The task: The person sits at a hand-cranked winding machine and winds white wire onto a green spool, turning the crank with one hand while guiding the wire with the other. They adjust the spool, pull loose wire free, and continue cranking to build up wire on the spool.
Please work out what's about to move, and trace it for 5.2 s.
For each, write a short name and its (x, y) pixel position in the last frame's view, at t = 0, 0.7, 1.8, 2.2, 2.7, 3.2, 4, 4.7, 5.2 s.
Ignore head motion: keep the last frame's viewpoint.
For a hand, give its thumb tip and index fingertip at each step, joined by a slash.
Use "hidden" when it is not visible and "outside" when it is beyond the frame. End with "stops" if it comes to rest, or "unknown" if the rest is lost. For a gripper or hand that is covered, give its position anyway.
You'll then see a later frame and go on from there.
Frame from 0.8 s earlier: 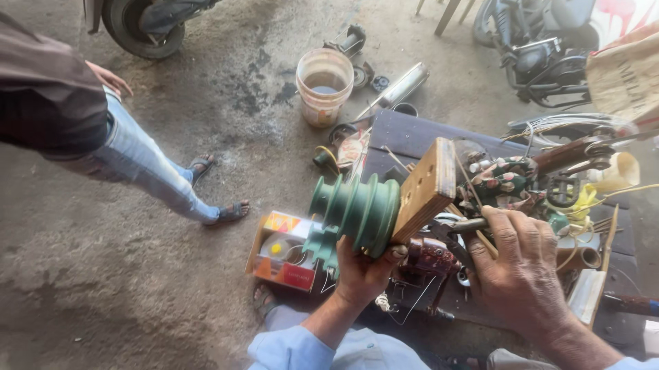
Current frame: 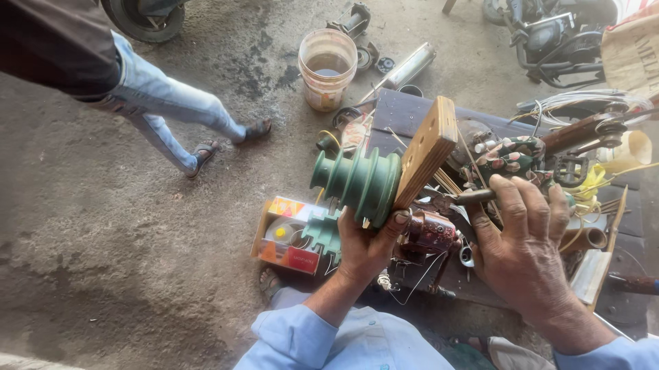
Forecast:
green stepped spool with wooden arm: (371, 183) (365, 185) (367, 180) (369, 177) (372, 183) (373, 187) (358, 200) (318, 174) (318, 174)
dark-handled pliers: (455, 206) (460, 214) (454, 196) (458, 203) (447, 207) (483, 271) hidden hidden hidden
coil of white wire: hidden hidden (451, 214) (451, 214) (451, 214) (451, 214) (364, 265) (250, 331) (181, 313)
left hand: (402, 213)/(388, 195) (400, 219)/(390, 202) (403, 209)/(389, 190) (397, 207)/(388, 197) (389, 217)/(384, 208) (384, 220)/(378, 203) (323, 230)/(337, 210) (203, 240)/(250, 213) (180, 291)/(208, 305)
right hand: (473, 235)/(468, 201) (483, 250)/(468, 215) (472, 237)/(461, 197) (469, 221)/(469, 196) (480, 246)/(468, 215) (465, 288)/(485, 283) (483, 240)/(491, 235) outside (176, 361)/(220, 351)

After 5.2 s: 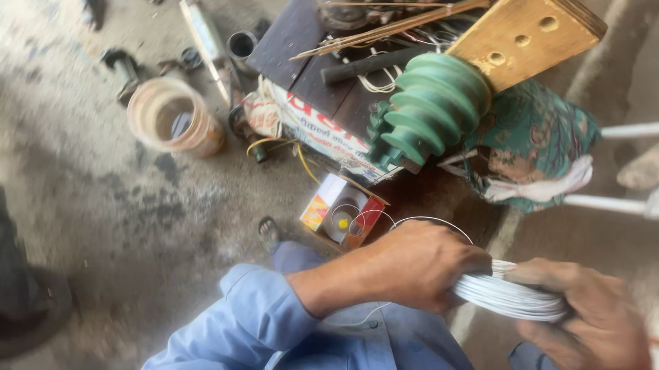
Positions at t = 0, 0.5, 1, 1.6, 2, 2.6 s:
coil of white wire: (510, 293) (499, 331) outside outside outside outside
left hand: (453, 302)/(475, 277) (458, 356)/(459, 333) (520, 256)/(589, 239) (468, 66)/(539, 5) (445, 49)/(528, 39) (538, 56)/(590, 71)
right hand: (524, 317)/(524, 274) (454, 343)/(493, 334) (636, 332)/outside (513, 109)/(558, 98) (475, 124)/(516, 99) (518, 119)/(548, 121)

